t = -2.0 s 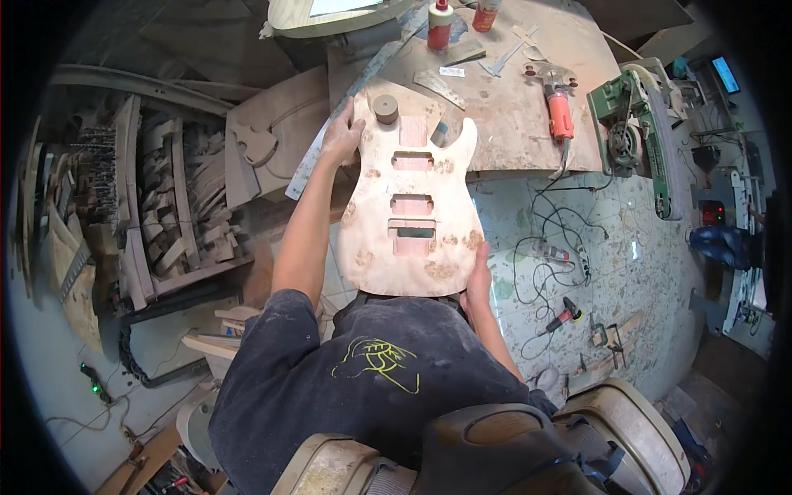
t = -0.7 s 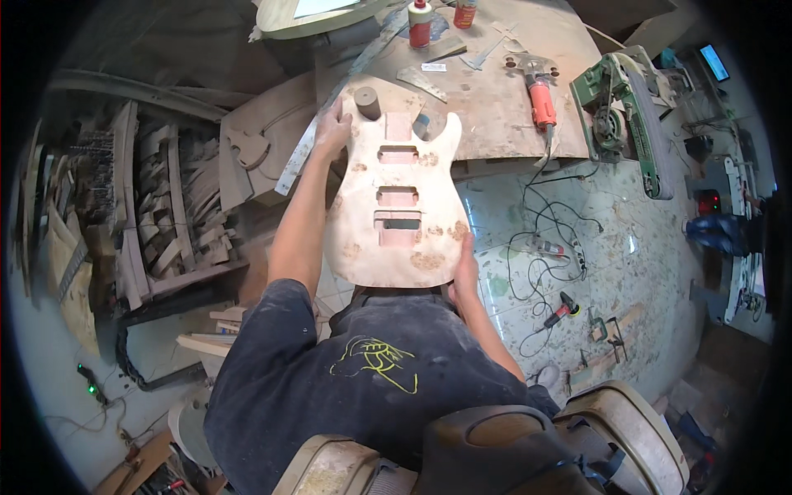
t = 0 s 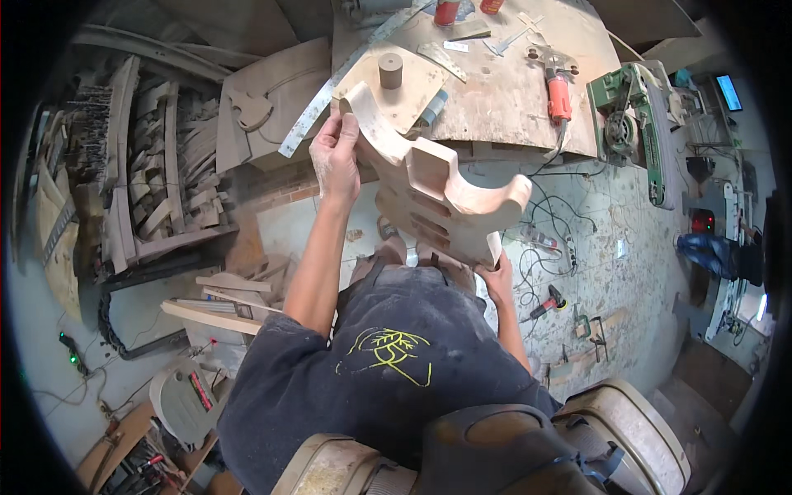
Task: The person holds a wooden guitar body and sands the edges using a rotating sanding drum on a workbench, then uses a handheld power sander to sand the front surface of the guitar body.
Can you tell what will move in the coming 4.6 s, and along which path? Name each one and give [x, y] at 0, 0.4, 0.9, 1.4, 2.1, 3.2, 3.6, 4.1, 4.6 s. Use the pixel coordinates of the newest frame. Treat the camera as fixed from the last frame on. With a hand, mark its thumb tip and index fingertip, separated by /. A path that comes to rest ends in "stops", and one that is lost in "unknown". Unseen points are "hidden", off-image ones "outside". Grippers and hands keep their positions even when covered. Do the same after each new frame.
pale wooden guitar body: [431, 204] [435, 219] [439, 225] [464, 233] [517, 250] [560, 166] [520, 117] stops
left hand: [348, 116]/[357, 105] [402, 173]/[362, 122] [391, 167]/[360, 131] [442, 179]/[424, 126] [545, 171]/[541, 163] [611, 247]/[613, 232] [467, 166]/[465, 167] [478, 190]/[474, 185] [442, 250]/[430, 245]
right hand: [471, 267]/[483, 244] [472, 264]/[477, 252] [472, 271]/[480, 257] [474, 281]/[483, 262] [525, 284]/[528, 269] [502, 219]/[495, 202] [468, 153]/[457, 150] [489, 214]/[480, 220] [505, 355]/[499, 361]

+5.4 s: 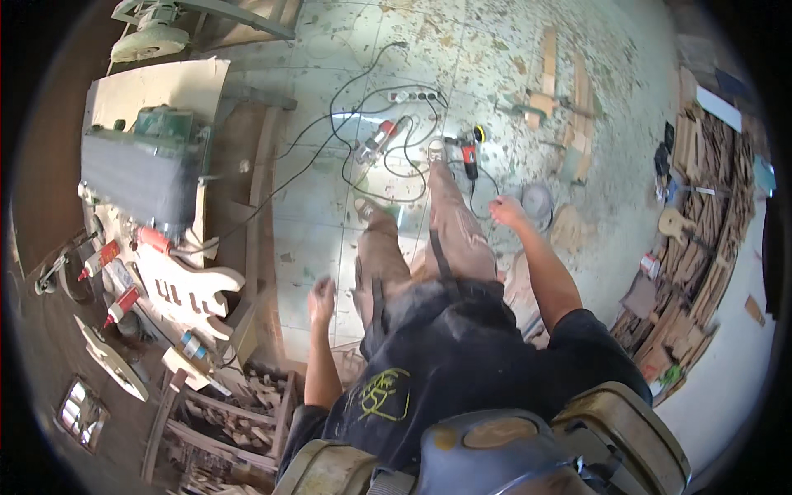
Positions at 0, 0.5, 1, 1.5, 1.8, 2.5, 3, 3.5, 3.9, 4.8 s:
red power sander with yellow disc: [469, 151] [469, 151] [469, 151] [469, 151] [469, 151] [469, 151] [471, 149] [476, 195] [431, 258] [287, 386]
left hand: [332, 283]/[328, 281] [388, 277]/[373, 282] [389, 252]/[372, 258] [386, 252]/[371, 258] [386, 254]/[371, 258] [377, 259]/[363, 261] [359, 259]/[342, 255] [374, 275]/[360, 266] [434, 288]/[428, 280] [357, 385]/[346, 348]
right hand: [485, 203]/[489, 211] [440, 98]/[447, 93] [417, 89]/[427, 89] [415, 101]/[421, 98] [415, 104]/[420, 99] [481, 122]/[485, 121] [468, 162]/[483, 154] [481, 202]/[480, 194] [442, 245]/[436, 239] [304, 395]/[295, 358]

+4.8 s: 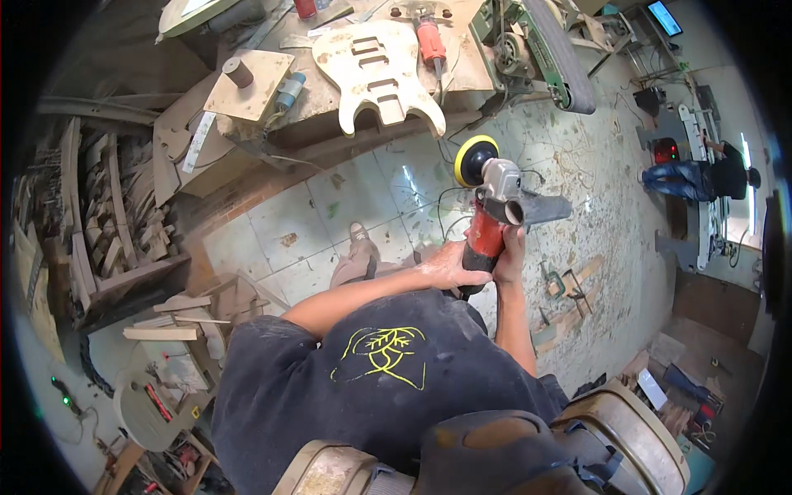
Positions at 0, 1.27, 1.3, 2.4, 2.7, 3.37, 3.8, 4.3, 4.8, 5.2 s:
red power sander with yellow disc: [494, 208] [484, 126] [484, 124] [474, 120] [476, 121] [468, 119] [470, 113] [468, 111] [467, 122] [427, 119]
left hand: [485, 280]/[477, 254] [501, 190]/[495, 180] [501, 189]/[497, 178] [500, 183]/[495, 176] [503, 186]/[496, 177] [502, 187]/[497, 179] [498, 183]/[494, 173] [494, 187]/[490, 171] [386, 157]/[381, 167] [336, 132]/[334, 136]
right hand: [515, 226]/[485, 208] [500, 140]/[491, 137] [501, 137]/[493, 135] [494, 125]/[481, 129] [496, 120]/[481, 128] [486, 115]/[477, 128] [489, 110]/[477, 127] [478, 119]/[473, 122] [466, 148]/[474, 123] [440, 145]/[445, 122]

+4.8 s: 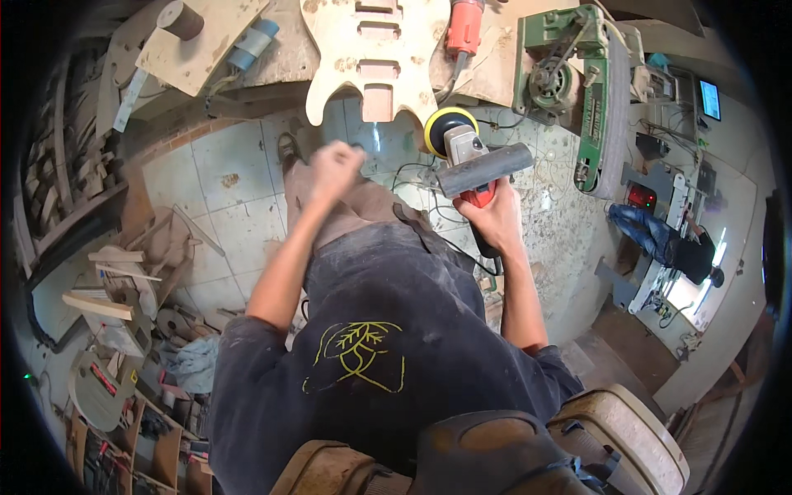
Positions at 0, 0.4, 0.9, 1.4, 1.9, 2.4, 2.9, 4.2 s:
red power sander with yellow disc: [473, 176] [427, 154] [385, 135] [379, 124] [378, 126] [379, 126] [377, 125] [370, 137]
left hand: [355, 159]/[346, 167] [300, 109]/[297, 106] [313, 112]/[312, 112] [315, 115]/[315, 114] [317, 117]/[318, 116] stops
right hand: [457, 198]/[479, 164] [427, 183]/[444, 149] [403, 162]/[410, 127] [399, 153]/[407, 117] [396, 159]/[407, 126] [394, 161]/[409, 128] [395, 158]/[408, 127] [384, 174]/[400, 139]

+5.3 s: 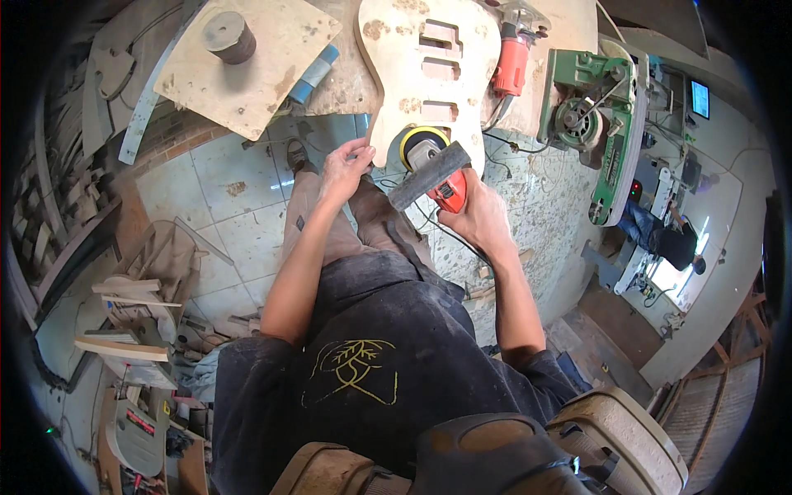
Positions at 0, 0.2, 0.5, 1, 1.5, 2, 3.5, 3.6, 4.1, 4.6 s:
red power sander with yellow disc: [436, 173] [436, 173] [433, 172] [433, 174] [433, 173] [435, 171] [437, 172] [436, 174] [433, 175] [455, 209]
right hand: [448, 212]/[464, 185] [448, 209]/[463, 180] [447, 208]/[462, 180] [449, 209]/[462, 179] [452, 207]/[461, 175] [454, 204]/[466, 177] [455, 206]/[468, 179] [454, 208]/[468, 181] [452, 210]/[467, 183] [465, 241]/[479, 214]

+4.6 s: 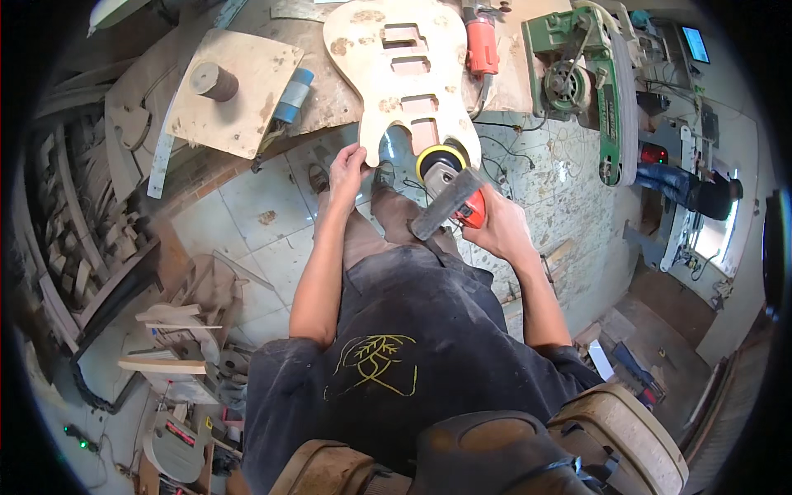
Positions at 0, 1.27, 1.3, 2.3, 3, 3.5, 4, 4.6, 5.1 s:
red power sander with yellow disc: [454, 196] [468, 170] [468, 169] [466, 164] stops
left hand: [363, 147]/[363, 145] [346, 127]/[355, 137] stops
right hand: [470, 226]/[480, 197] [488, 197]/[493, 167] stops

